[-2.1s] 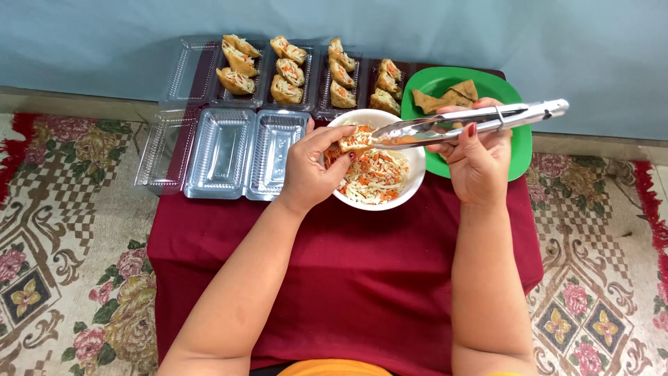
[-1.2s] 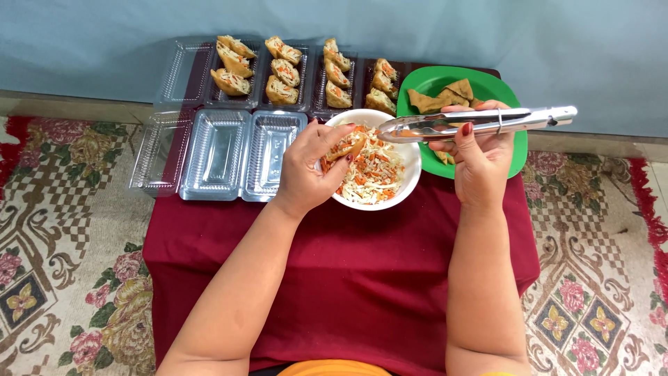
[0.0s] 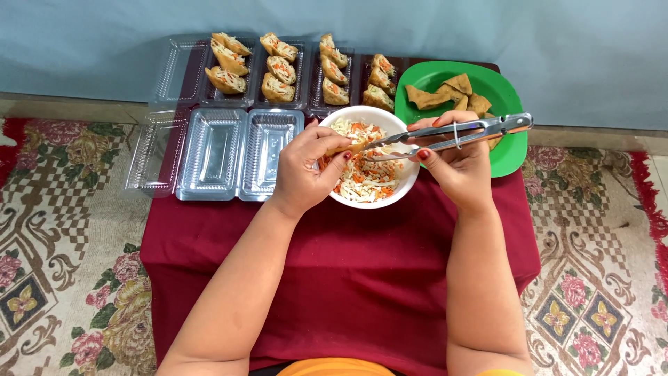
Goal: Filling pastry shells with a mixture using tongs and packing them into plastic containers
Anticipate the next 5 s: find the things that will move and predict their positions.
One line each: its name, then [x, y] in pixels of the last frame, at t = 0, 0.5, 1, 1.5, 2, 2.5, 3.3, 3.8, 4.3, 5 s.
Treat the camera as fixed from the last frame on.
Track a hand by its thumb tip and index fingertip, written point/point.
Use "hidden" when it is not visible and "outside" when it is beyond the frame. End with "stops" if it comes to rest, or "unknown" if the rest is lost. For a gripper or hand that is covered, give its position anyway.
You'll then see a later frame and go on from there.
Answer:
metal tongs: [447, 137] [478, 128] [466, 130] [449, 137] [479, 135] [441, 141] [482, 117] [444, 131] [438, 133] [441, 135]
left hand: [349, 152]/[351, 142] [347, 157]/[344, 120] [349, 160]/[348, 124] [348, 154]/[350, 144] [349, 157]/[343, 151] [352, 160]/[343, 138] [351, 157]/[345, 152] [349, 155]/[342, 152] [342, 149]/[341, 144] [343, 147]/[337, 132]
right hand: [422, 146]/[443, 123] [463, 132]/[487, 116] [456, 135]/[477, 118] [422, 149]/[443, 127] [457, 141]/[485, 123] [393, 152]/[424, 131] [461, 127]/[486, 103] [414, 143]/[437, 120] [402, 154]/[429, 125] [402, 152]/[429, 129]

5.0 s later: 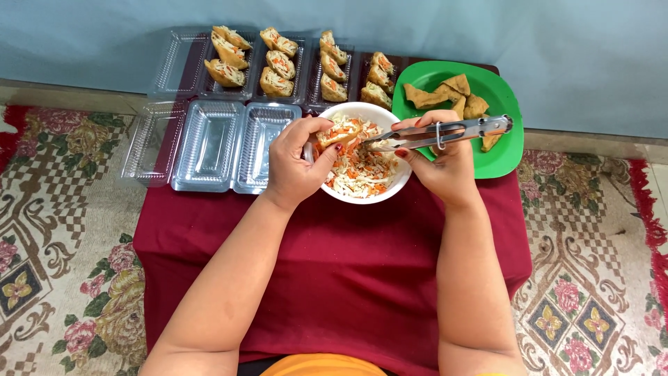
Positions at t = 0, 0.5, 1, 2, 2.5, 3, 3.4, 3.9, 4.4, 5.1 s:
metal tongs: [435, 134] [471, 130] [461, 130] [478, 120] [484, 129] [453, 140] [452, 137] [446, 139] [462, 132] [476, 128]
right hand: [396, 149]/[424, 127] [430, 138]/[473, 121] [424, 141]/[464, 117] [446, 126]/[479, 109] [455, 138]/[491, 115] [419, 153]/[456, 128] [421, 146]/[452, 126] [416, 153]/[449, 127] [435, 140]/[465, 122] [463, 131]/[488, 117]

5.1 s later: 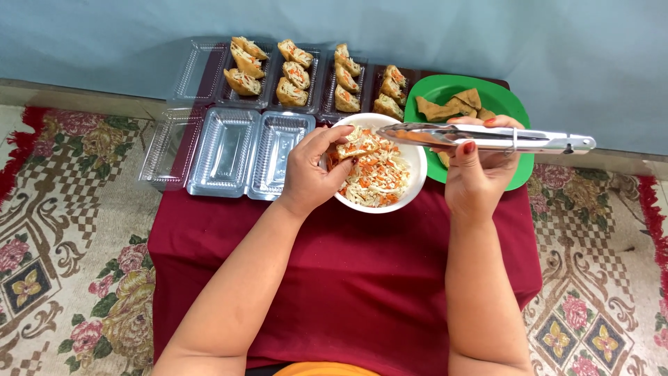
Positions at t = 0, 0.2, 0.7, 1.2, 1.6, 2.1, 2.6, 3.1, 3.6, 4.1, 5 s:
metal tongs: [485, 138] [472, 141] [466, 142] [483, 140] [462, 143] [472, 143] [477, 142] [479, 125] [458, 127] [468, 128] [463, 139]
left hand: [354, 160]/[354, 131] [356, 160]/[354, 130] [355, 158]/[352, 131] [355, 161]/[353, 132] [356, 160]/[352, 130] [353, 159]/[352, 129] [352, 159]/[352, 131] [351, 161]/[360, 135] [354, 166]/[361, 138] [359, 167]/[361, 138] [358, 165]/[357, 145]
right hand: [474, 140]/[497, 127] [454, 145]/[482, 132] [440, 144]/[470, 130] [467, 140]/[495, 129] [436, 147]/[468, 131] [443, 149]/[476, 130] [447, 149]/[480, 129] [479, 126]/[488, 111] [463, 128]/[465, 119] [470, 126]/[478, 115] [453, 146]/[476, 125]

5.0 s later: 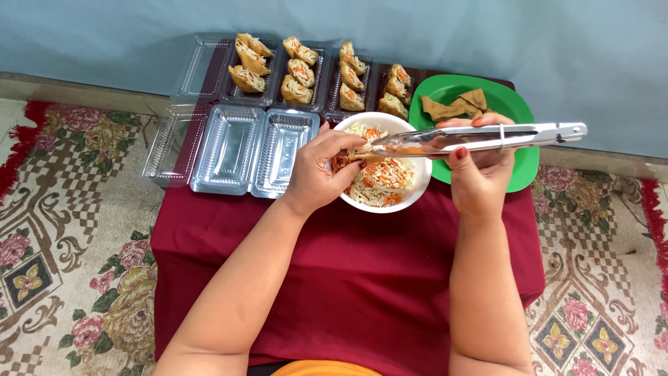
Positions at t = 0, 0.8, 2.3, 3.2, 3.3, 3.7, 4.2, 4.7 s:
metal tongs: [472, 140] [502, 136] [467, 142] [483, 145] [483, 144] [476, 141] [498, 143] [481, 157]
right hand: [461, 146]/[485, 126] [486, 140]/[508, 123] [450, 150]/[474, 131] [457, 151]/[485, 131] [457, 150]/[485, 132] [454, 147]/[477, 129] [479, 150]/[505, 130] [451, 161]/[480, 146]

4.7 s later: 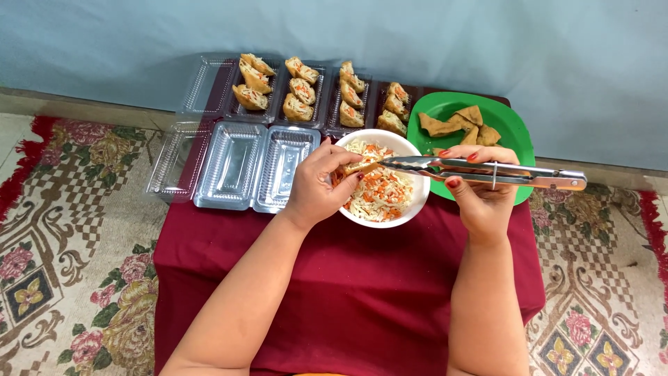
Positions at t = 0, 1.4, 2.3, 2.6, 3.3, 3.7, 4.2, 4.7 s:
metal tongs: [480, 172] [448, 168] [460, 119] [480, 121] [461, 140] [465, 140] [497, 136] [475, 150]
fried pastry shell with filling: [360, 166] [357, 157] [366, 117] [365, 119] [367, 122] [369, 124] [370, 132] [363, 141]
left hand: [359, 175]/[361, 160] [356, 166]/[350, 153] [352, 135]/[357, 116] [357, 131]/[359, 116] [352, 139]/[360, 120] [354, 140]/[362, 121] [354, 146]/[366, 116] [358, 150]/[373, 128]
right hand: [451, 176]/[479, 161] [415, 178]/[437, 148] [440, 152]/[431, 116] [443, 144]/[458, 111] [430, 156]/[442, 133] [432, 157]/[445, 136] [456, 150]/[489, 123] [433, 154]/[460, 138]

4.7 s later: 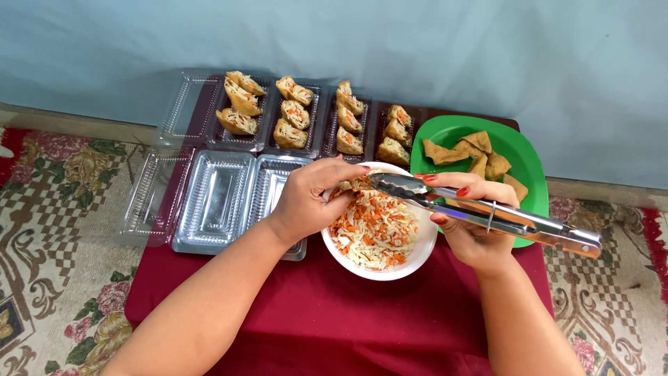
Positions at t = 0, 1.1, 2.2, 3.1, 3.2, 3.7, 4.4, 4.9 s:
metal tongs: [482, 211] [474, 222] [500, 211] [519, 184] [512, 182] [472, 195] [533, 194] [498, 206]
fried pastry shell with filling: [355, 184] [358, 178] [360, 177] [366, 178] [366, 177] [367, 173] [355, 185] [360, 189]
right hand: [434, 210]/[465, 194] [419, 215]/[458, 206] [456, 205]/[493, 194] [476, 190]/[509, 166] [468, 196]/[493, 170] [437, 207]/[451, 183] [479, 197]/[525, 177] [454, 209]/[487, 187]

